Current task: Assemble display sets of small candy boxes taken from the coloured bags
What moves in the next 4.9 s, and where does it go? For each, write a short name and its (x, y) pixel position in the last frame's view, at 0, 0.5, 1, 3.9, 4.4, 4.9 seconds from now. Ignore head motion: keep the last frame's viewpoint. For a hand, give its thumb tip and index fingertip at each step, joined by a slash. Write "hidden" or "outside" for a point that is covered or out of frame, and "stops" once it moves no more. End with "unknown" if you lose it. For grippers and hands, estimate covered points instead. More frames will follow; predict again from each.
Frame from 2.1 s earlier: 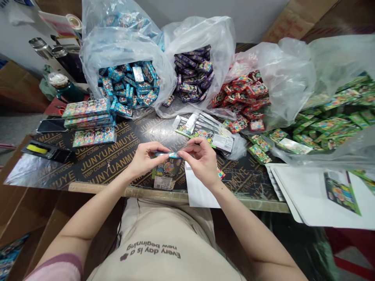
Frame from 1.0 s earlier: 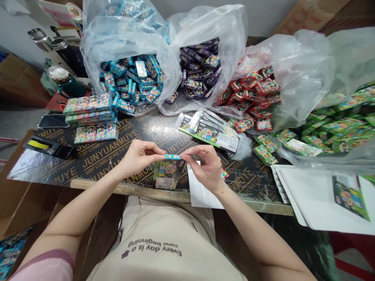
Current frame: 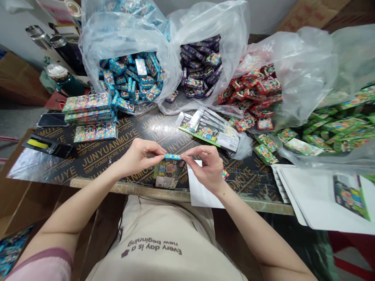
clear printed display sleeve: hidden hidden hidden hidden (183, 155) (169, 173)
left hand: (165, 157)/(166, 158) (165, 162)/(172, 161) (169, 160)/(166, 163) (183, 166)/(168, 128) (176, 173)/(183, 153) (167, 190)/(177, 178)
right hand: (185, 158)/(194, 154) (184, 172)/(181, 168) (167, 159)/(176, 159) unknown

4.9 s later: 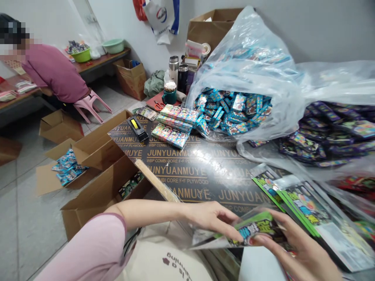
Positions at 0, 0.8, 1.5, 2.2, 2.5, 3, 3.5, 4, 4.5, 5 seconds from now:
clear printed display sleeve: (246, 230) (225, 217) (251, 211) (244, 221) (253, 231) (254, 232) (250, 232) (253, 234) (255, 237) (249, 239)
left hand: (247, 253)/(253, 245) (243, 221)/(243, 224) (246, 214)/(234, 212) (247, 211)/(246, 204) (256, 222)/(259, 217) (260, 204)/(262, 208) (260, 211)/(269, 203) (269, 218)/(274, 205) (272, 217)/(265, 207) (265, 232)/(263, 230)
right hand: (255, 235)/(256, 215) (266, 221)/(261, 205) (250, 227)/(244, 216) (286, 230)/(276, 218) (280, 229)/(276, 219) (306, 230)/(293, 220) (291, 226)/(290, 220) (295, 227)/(288, 218) (292, 232)/(289, 228) (286, 251)/(290, 238)

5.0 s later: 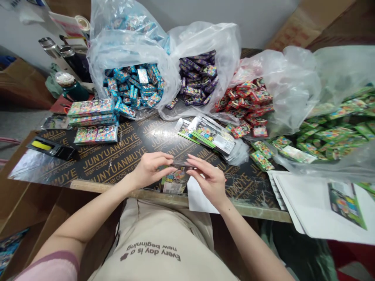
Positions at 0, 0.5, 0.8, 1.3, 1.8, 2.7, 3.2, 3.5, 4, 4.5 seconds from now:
clear printed display sleeve: (175, 179) (147, 154) (137, 161) (130, 161) (130, 161) (138, 163) (136, 164) (140, 161) (142, 163) (138, 162)
blue candy box: hidden hidden (126, 109) (148, 144) (152, 153) (165, 164) (165, 163) (162, 157) hidden hidden
purple candy box: (172, 103) (172, 103) (172, 103) (172, 103) (172, 103) (172, 103) (172, 103) (172, 103) (174, 105) (165, 141)
left hand: (175, 169)/(175, 168) (130, 140)/(129, 140) (114, 155)/(111, 152) (149, 150)/(150, 146) (155, 152)/(146, 138) (150, 173)/(160, 153) (151, 174)/(160, 151) (153, 171)/(159, 145) (155, 173)/(163, 157) (163, 140)/(165, 141)
right hand: (190, 171)/(188, 162) (142, 127)/(139, 122) (126, 115)/(125, 100) (151, 150)/(144, 135) (160, 179)/(159, 162) (164, 174)/(164, 155) (165, 173)/(165, 155) (162, 173)/(164, 146) (172, 109)/(176, 97) (170, 149)/(167, 127)

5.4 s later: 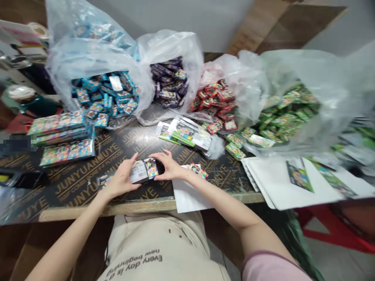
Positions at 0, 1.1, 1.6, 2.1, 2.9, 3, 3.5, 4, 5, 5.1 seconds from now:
clear printed display sleeve: (124, 176) (134, 174) (128, 180) (125, 181) (131, 178) (130, 177) (142, 180) (140, 176) (124, 178) (124, 178)
red candy box: hidden hidden (190, 122) (158, 161) (159, 172) (157, 170) (164, 174) (156, 170) hidden hidden
bunch of red candy boxes: hidden hidden (193, 118) (166, 136) stops
green candy box: hidden hidden hidden (237, 153) (237, 153) (237, 153) (237, 153) (237, 153) (162, 159) (160, 160)
left hand: (139, 181)/(136, 152) (144, 181)/(152, 157) (142, 187)/(150, 173) (157, 156)/(158, 158) (141, 186)/(138, 155) (142, 184)/(137, 155) (146, 187)/(143, 157) (148, 183)/(144, 154) (140, 181)/(140, 154) (141, 181)/(140, 153)
right hand: (154, 181)/(149, 157) (195, 119)/(201, 104) (187, 125)/(189, 114) (160, 153)/(156, 143) (160, 183)/(159, 162) (161, 183)/(160, 161) (167, 187)/(163, 162) (198, 154)/(199, 142) (160, 167)/(163, 146) (159, 168)/(158, 148)

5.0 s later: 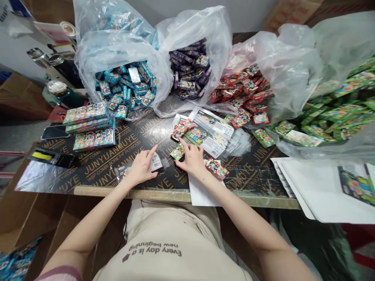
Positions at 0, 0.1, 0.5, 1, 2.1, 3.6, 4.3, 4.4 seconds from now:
clear printed display sleeve: (141, 167) (140, 166) (144, 167) (151, 166) (150, 168) (170, 170) (173, 173) (174, 174)
green candy box: (178, 151) (176, 152) (171, 162) (176, 160) (175, 163) hidden hidden hidden
left hand: (155, 171)/(156, 145) (156, 171)/(156, 144) (159, 175)/(155, 142) (163, 175)/(160, 140) (160, 180)/(154, 142) (160, 148)/(160, 149) (173, 156)/(171, 156) (174, 159)/(171, 158)
right hand: (176, 160)/(180, 138) (175, 161)/(175, 140) (176, 172)/(166, 152) (182, 169)/(172, 142) (180, 172)/(171, 149) (182, 145)/(180, 145) (181, 151)/(181, 152) (184, 153)/(182, 154)

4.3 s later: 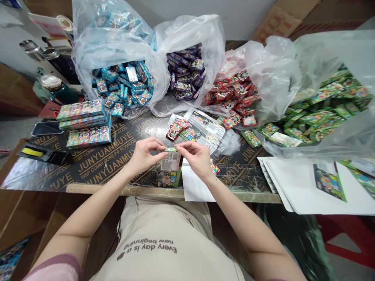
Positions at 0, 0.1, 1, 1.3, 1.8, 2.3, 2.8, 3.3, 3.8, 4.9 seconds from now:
clear printed display sleeve: (169, 167) (170, 168) (172, 170) (173, 170) (171, 170) (171, 169) (171, 169) (166, 170) (160, 164) (158, 164)
left hand: (168, 153)/(166, 152) (169, 155)/(166, 154) (171, 157)/(167, 158) (172, 153)/(167, 156) (170, 158)/(180, 156) (171, 157)/(180, 154) (172, 157)/(171, 159) (168, 159)/(165, 159) (151, 150)/(153, 145) (158, 150)/(155, 146)
right hand: (176, 148)/(176, 149) (179, 150)/(177, 151) (183, 157)/(179, 157) (184, 155)/(181, 154) (200, 152)/(199, 151) (202, 158)/(198, 159) (197, 143)/(201, 136) (172, 152)/(164, 140) (187, 138)/(186, 132) (188, 148)/(194, 136)

